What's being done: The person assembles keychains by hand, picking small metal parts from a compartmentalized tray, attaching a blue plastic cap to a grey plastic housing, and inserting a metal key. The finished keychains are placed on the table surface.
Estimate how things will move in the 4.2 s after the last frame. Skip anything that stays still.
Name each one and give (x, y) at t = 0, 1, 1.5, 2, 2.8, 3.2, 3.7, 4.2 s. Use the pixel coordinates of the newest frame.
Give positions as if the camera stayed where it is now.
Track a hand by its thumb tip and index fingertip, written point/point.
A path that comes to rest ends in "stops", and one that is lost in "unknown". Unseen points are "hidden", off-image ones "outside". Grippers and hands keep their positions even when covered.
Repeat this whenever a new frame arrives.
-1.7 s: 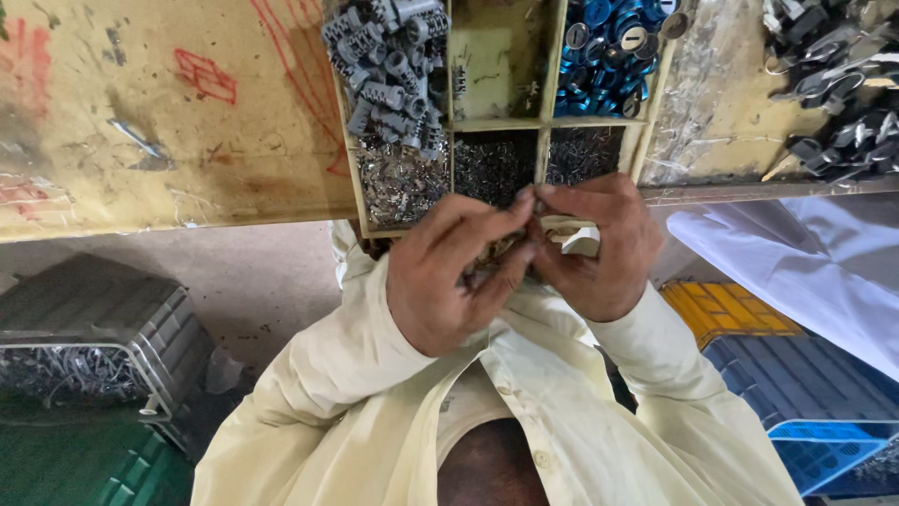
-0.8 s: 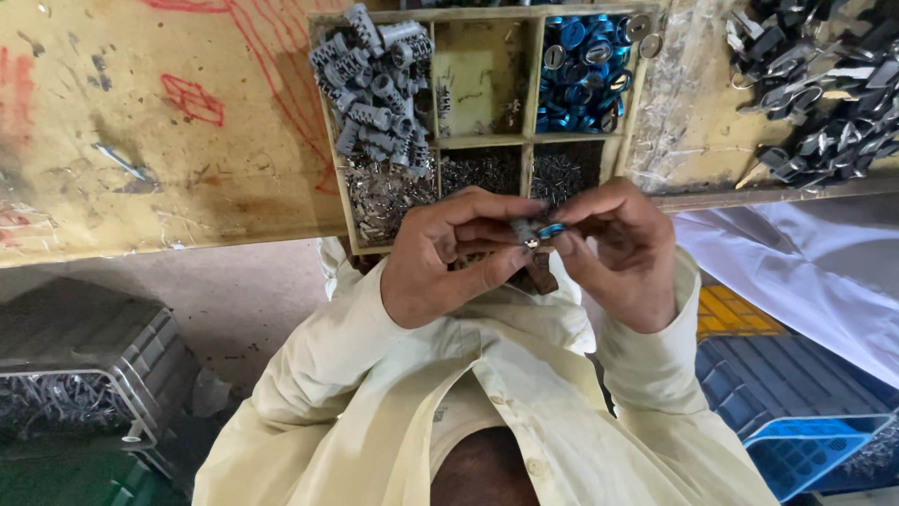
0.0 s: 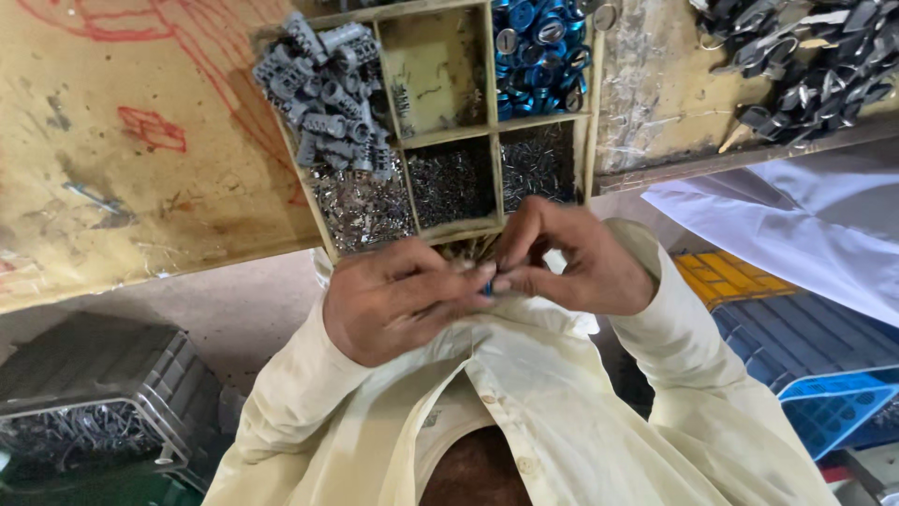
grey plastic lock housing: (478, 282) (511, 263) (556, 253) (610, 242) (591, 121) stops
blue cap: (487, 288) (525, 268) (574, 251) (634, 231) (601, 118) stops
bunch of black-headed keys on a ring: hidden (637, 178) (496, 225) (632, 195) (639, 101) stops
small metal lock part: hidden hidden hidden hidden (404, 258) (380, 242) (424, 228) (460, 244)
left hand: (481, 308)/(488, 275) (509, 283)/(524, 251) (486, 280)/(496, 261) (478, 298)/(481, 258) (391, 268)/(388, 248) (373, 253)/(363, 241) (417, 235)/(409, 220) (442, 251)/(446, 225)
right hand: (503, 284)/(514, 266) (665, 219)/(680, 180) (536, 267)/(549, 262) (628, 260)/(667, 176) (449, 213)/(448, 196) (450, 216)/(450, 205) (476, 231)/(489, 196) (486, 248)/(490, 210)

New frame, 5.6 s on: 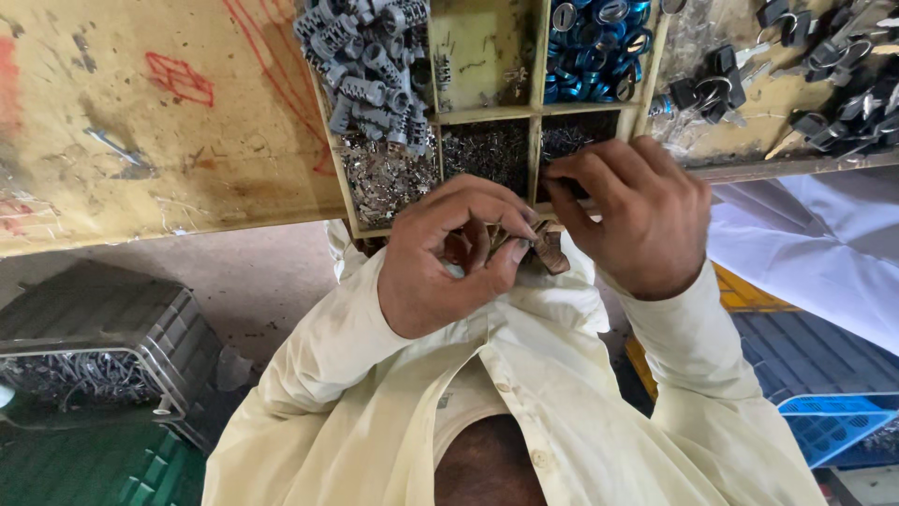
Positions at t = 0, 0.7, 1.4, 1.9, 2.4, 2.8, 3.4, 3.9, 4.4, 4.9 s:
grey plastic lock housing: hidden hidden hidden hidden hidden hidden (488, 251) (477, 232) (509, 252) (510, 224)
small metal lock part: (532, 240) (531, 234) (564, 218) (571, 205) (531, 230) (395, 245) (465, 253) (470, 231) hidden hidden
left hand: (512, 256)/(516, 235) (513, 247)/(516, 230) (546, 221)/(569, 217) (550, 212)/(567, 213) (517, 243)/(524, 229) (383, 253)/(387, 236) (455, 261)/(445, 249) (471, 255)/(447, 234) (488, 277)/(491, 247) (496, 249)/(508, 203)
right hand: (564, 182)/(575, 177) (566, 178)/(572, 174) (580, 221)/(599, 222) (583, 209)/(602, 207) (533, 234)/(559, 228) (429, 231)/(425, 181) (507, 254)/(526, 225) (507, 230)/(490, 221) (494, 252)/(533, 254) (595, 92)/(603, 85)

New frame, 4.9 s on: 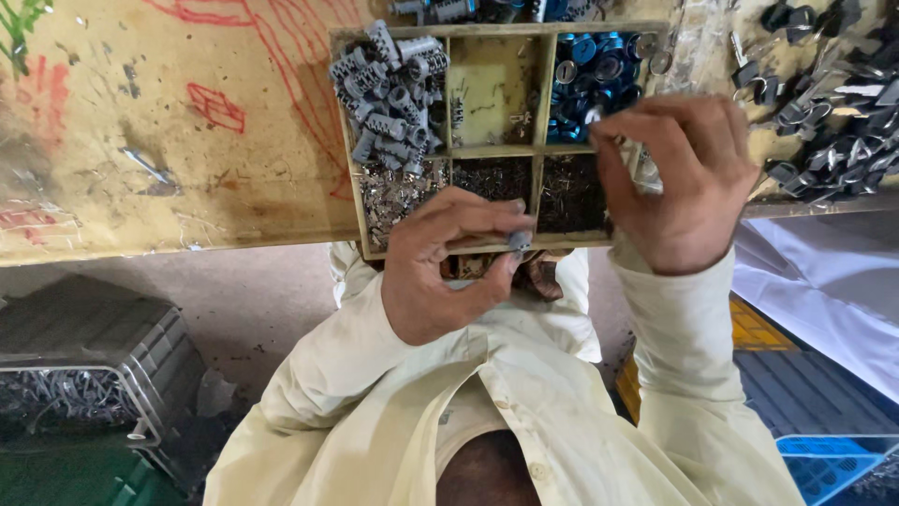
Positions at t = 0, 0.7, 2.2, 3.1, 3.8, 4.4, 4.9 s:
grey plastic lock housing: (639, 146) (639, 146) hidden (541, 169) hidden hidden hidden
blue cap: (649, 144) (649, 144) (703, 166) (554, 185) hidden hidden hidden
bunch of black-headed keys on a ring: (686, 131) (686, 131) (750, 175) (583, 216) (767, 149) (669, 127) (669, 127)
grey plastic lock housing: (520, 243) (513, 239) (551, 262) (527, 252) (714, 148) (666, 185) (666, 185)
blue cap: (594, 121) (522, 241) (567, 268) (539, 258) (599, 217) (662, 175) (662, 175)
left hand: (507, 266)/(518, 224) (506, 258)/(515, 212) (550, 281)/(565, 252) (521, 269)/(536, 244) (436, 266)/(446, 241) (416, 249)/(403, 233) (404, 234)/(408, 217)
right hand: (594, 130)/(602, 124) (538, 250)/(537, 227) (762, 214)/(812, 190) (585, 257)/(632, 244) (719, 190)/(743, 180) (480, 224)/(482, 206) (491, 225)/(492, 215)

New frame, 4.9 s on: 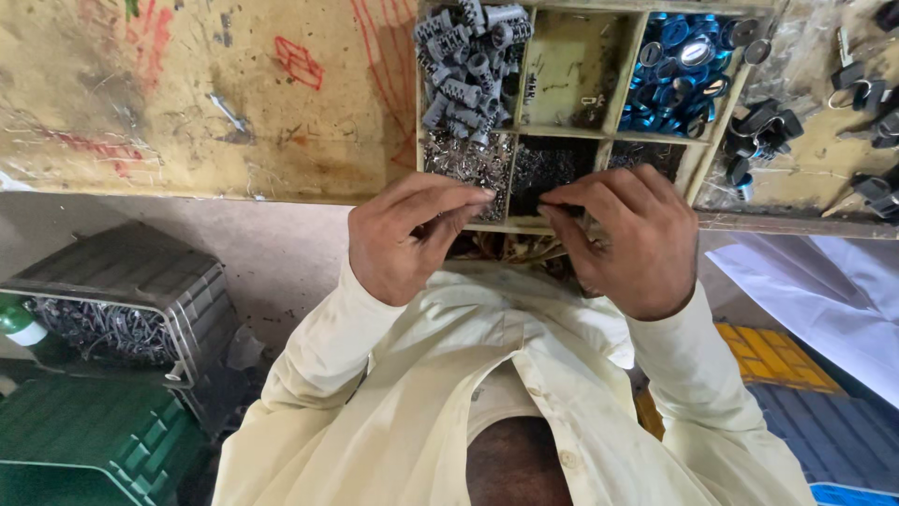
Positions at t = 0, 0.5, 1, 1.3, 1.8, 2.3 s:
small metal lock part: (489, 200) (500, 218) (563, 226) (565, 233) (550, 238) (557, 257)
left hand: (469, 208)/(478, 190) (482, 225)/(487, 206) (543, 241)/(554, 221) (551, 239)/(561, 217) (528, 254)/(536, 236) (543, 264)/(558, 264)
right hand: (556, 212)/(561, 201) (557, 218)/(562, 202) (585, 242)/(587, 227) (577, 240)/(585, 224) (719, 301)/(719, 272) (565, 272)/(577, 262)

